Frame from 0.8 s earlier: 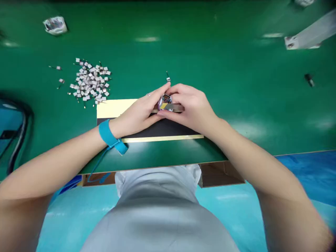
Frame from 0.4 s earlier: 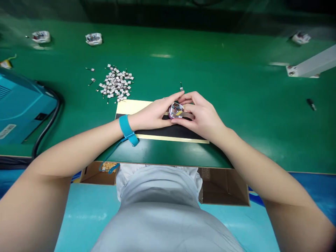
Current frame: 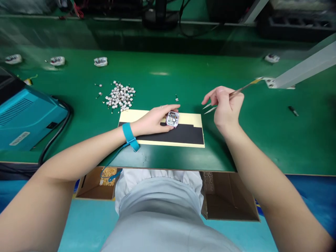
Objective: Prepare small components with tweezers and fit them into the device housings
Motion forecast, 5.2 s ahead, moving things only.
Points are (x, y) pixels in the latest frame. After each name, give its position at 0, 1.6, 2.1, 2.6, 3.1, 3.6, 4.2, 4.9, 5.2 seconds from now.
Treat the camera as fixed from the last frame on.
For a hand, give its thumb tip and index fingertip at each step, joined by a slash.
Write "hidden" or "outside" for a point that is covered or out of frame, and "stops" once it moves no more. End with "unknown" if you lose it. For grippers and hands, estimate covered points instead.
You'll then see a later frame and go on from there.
purple device housing: (172, 119) (173, 111) (173, 111) (173, 111) (173, 111) (166, 111) (174, 106) (174, 114) (174, 115)
metal tweezers with yellow end: (233, 94) (261, 98) (228, 97) (204, 97) (208, 90) (215, 94) (206, 103) (205, 111) (205, 124)
left hand: (173, 127)/(183, 106) (160, 190)/(181, 189) (124, 183)/(142, 188) unknown
right hand: (218, 84)/(211, 105) (272, 72)/(272, 102) unknown

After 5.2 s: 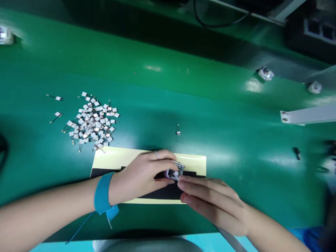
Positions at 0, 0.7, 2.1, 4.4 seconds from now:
purple device housing: (174, 172) (180, 165) hidden hidden
metal tweezers with yellow end: (226, 235) (242, 199) hidden hidden
left hand: (172, 176)/(179, 173) (175, 178)/(175, 180) unknown
right hand: (191, 203)/(185, 205) (194, 193)/(201, 184) unknown

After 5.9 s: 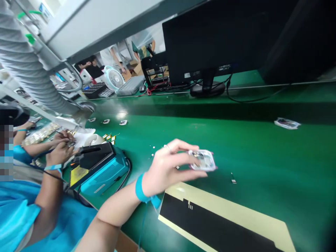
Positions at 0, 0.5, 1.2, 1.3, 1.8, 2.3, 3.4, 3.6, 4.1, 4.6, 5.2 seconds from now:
purple device housing: (202, 160) (157, 127) stops
white device housing: (287, 124) (287, 124) (238, 169) (238, 197) (238, 198) (227, 190) (226, 189) (225, 188) (225, 190) stops
metal tweezers with yellow end: hidden (334, 125) (256, 170) (251, 211) (252, 219) (304, 197) (295, 229) (293, 226) (280, 217) (292, 232) (302, 250)
left hand: (205, 177)/(201, 166) (160, 127)/(158, 128) (210, 177)/(218, 157) (232, 209)/(239, 185) (228, 217)/(234, 194) (220, 207)/(228, 194) (224, 215)/(219, 207) (224, 216)/(219, 207) (223, 216)/(221, 210) (224, 219)/(222, 212) (227, 221)/(222, 208)

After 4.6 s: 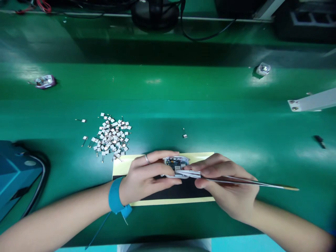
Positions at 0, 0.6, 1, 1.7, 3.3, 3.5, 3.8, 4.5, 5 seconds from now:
white device housing: (176, 167) (176, 169) (175, 169) (176, 171) (171, 165) (104, 86) (67, 82) (46, 89) (46, 89)
white device housing: (263, 69) (263, 69) (263, 69) (263, 69) (263, 69) (263, 69) (246, 70) (215, 72) (190, 123)
metal tweezers with yellow end: (234, 181) (240, 194) (241, 197) (240, 195) outside (284, 59) (239, 57) (219, 62) (199, 125)
left hand: (176, 183)/(174, 179) (179, 185)/(174, 177) (179, 186)/(174, 177) (179, 189)/(175, 174) (169, 178)/(172, 170) (114, 107)/(107, 101) (75, 85)/(73, 86) (171, 154)/(179, 149) (170, 153)/(174, 134)
right hand: (193, 184)/(204, 178) (203, 189)/(202, 189) (204, 189)/(200, 190) (202, 191)/(202, 192) (296, 110)/(278, 108) (275, 55)/(259, 64) (232, 67)/(236, 66) (213, 75)/(217, 71) (190, 128)/(195, 118)

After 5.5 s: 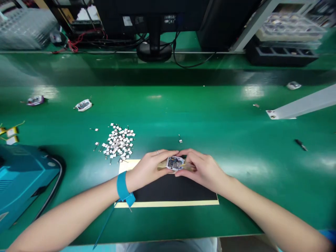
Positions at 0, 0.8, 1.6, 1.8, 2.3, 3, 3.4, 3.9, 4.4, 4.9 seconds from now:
metal tweezers with yellow end: (186, 167) (203, 156) (227, 174) (228, 179) (223, 167) (228, 177) (229, 185) (225, 185) stops
left hand: (174, 171)/(180, 153) (172, 168)/(179, 156) (179, 180)/(177, 177) (180, 180)/(175, 175) (180, 184)/(175, 179) (181, 187)/(177, 182) (182, 193)/(174, 177) (183, 191)/(175, 177) (184, 194)/(176, 173) (184, 195)/(177, 173)
right hand: (180, 170)/(189, 167) (186, 166)/(188, 160) (195, 182)/(197, 171) (195, 179)/(195, 174) (196, 182)/(200, 170) (196, 185)/(200, 177) (204, 190)/(200, 185) stops

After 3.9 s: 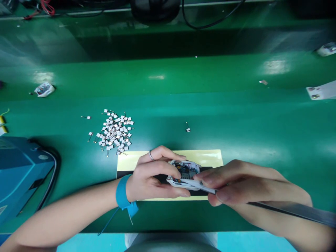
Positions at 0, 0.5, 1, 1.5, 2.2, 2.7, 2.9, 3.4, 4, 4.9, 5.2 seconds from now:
white device housing: (184, 174) (184, 176) (184, 177) (183, 178) hidden (66, 71) (39, 69) stops
metal tweezers with yellow end: (260, 204) (259, 204) (259, 203) (256, 175) (254, 147) (243, 140) (251, 134) (207, 158) (216, 164) (235, 140) (221, 140)
small white component: hidden hidden hidden hidden hidden hidden hidden hidden (177, 139) (184, 147) (186, 148)
left hand: (191, 197)/(180, 179) (192, 202)/(183, 175) (192, 203)/(183, 175) (190, 201)/(182, 179) (110, 86)/(101, 84) (89, 86)/(82, 68) (99, 107)/(111, 100) (96, 113)/(103, 106) (181, 142)/(185, 133) (184, 151)/(188, 145) (183, 152)/(189, 145)

